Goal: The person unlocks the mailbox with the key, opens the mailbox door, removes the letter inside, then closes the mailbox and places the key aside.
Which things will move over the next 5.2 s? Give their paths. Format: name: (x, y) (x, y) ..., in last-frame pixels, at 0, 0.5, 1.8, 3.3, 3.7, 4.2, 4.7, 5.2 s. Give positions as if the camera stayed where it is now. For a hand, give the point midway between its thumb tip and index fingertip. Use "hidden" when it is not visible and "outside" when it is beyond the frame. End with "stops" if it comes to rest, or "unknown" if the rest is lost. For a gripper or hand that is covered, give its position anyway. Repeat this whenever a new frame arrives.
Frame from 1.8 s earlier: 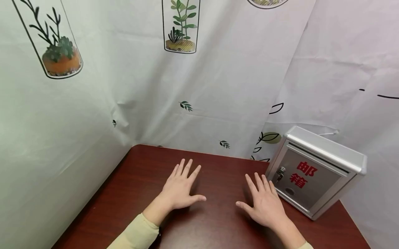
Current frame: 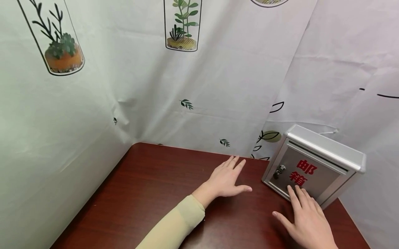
silver mailbox with red characters: (314, 171) (314, 171) (314, 171) (313, 171) (313, 170) (312, 171) (308, 171) (299, 168)
black-headed keys on a ring: (278, 173) (278, 173) (278, 173) (278, 173) (278, 173) (278, 173) (274, 174) (266, 173)
left hand: (247, 175) (252, 171) (263, 160) (275, 159) (275, 159) (273, 159) (269, 160) (260, 160)
right hand: (281, 202) (295, 205) (334, 199) (332, 199) (333, 198) (333, 199) (328, 200) (319, 192)

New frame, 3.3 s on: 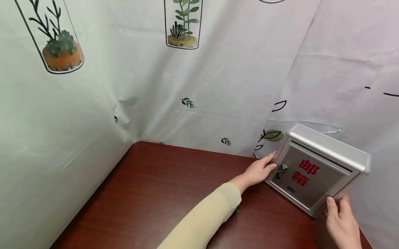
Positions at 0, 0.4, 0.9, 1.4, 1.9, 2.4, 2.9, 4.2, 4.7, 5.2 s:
silver mailbox with red characters: (316, 171) (316, 170) (315, 171) (311, 172) (302, 168) (285, 161) (263, 156) (231, 158) stops
black-headed keys on a ring: (281, 172) (281, 172) (281, 172) (276, 174) (268, 173) (253, 170) (234, 168) (208, 174) stops
left hand: (277, 159) (276, 159) (275, 159) (271, 160) (261, 160) (246, 156) (226, 154) (197, 162) stops
right hand: (334, 200) (335, 199) (336, 199) (330, 201) (321, 193) (308, 181) (285, 173) (253, 170) (252, 170) (252, 167)

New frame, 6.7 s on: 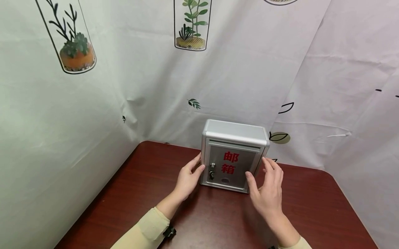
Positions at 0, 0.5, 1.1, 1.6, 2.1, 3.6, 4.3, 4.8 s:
right hand: (255, 166) (237, 170) (214, 174) (208, 175) (209, 174) (209, 172) (207, 172) (205, 174)

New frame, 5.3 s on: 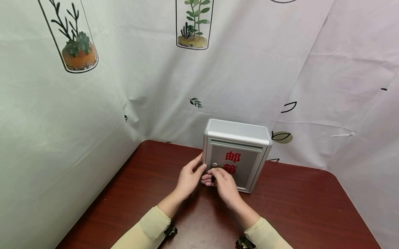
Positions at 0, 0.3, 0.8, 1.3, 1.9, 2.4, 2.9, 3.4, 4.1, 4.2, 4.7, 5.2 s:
black-headed keys on a ring: (213, 174) (214, 175) (214, 175) (214, 180) (219, 190) (225, 197) (231, 204) (236, 207) (242, 211) (242, 211) (246, 213) (252, 216)
right hand: (207, 174) (207, 174) (207, 174) (207, 179) (212, 190) (218, 200) (225, 207) (230, 210) (237, 215) (238, 216) (243, 218) (249, 221)

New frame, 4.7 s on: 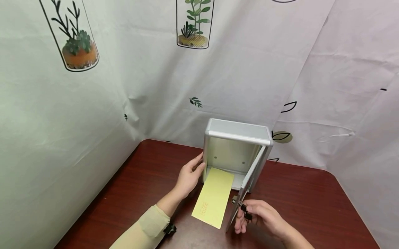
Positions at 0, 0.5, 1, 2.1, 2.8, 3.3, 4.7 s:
black-headed keys on a ring: (246, 212) (252, 215) (260, 217) (270, 220) stops
left hand: (202, 158) (202, 159) (202, 159) (201, 159) (202, 171) (209, 186) (210, 196)
right hand: (242, 217) (249, 220) (258, 222) (268, 227) stops

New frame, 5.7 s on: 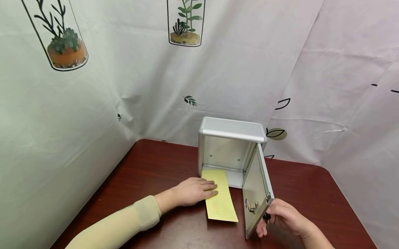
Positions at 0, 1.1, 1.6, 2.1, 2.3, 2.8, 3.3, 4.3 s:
yellow envelope: (219, 196) (217, 187) (201, 175) (179, 157) (173, 153) (162, 151) (154, 154) (154, 161)
left hand: (209, 196) (207, 188) (193, 180) (171, 162) (165, 158) (153, 154) (146, 155) (143, 161)

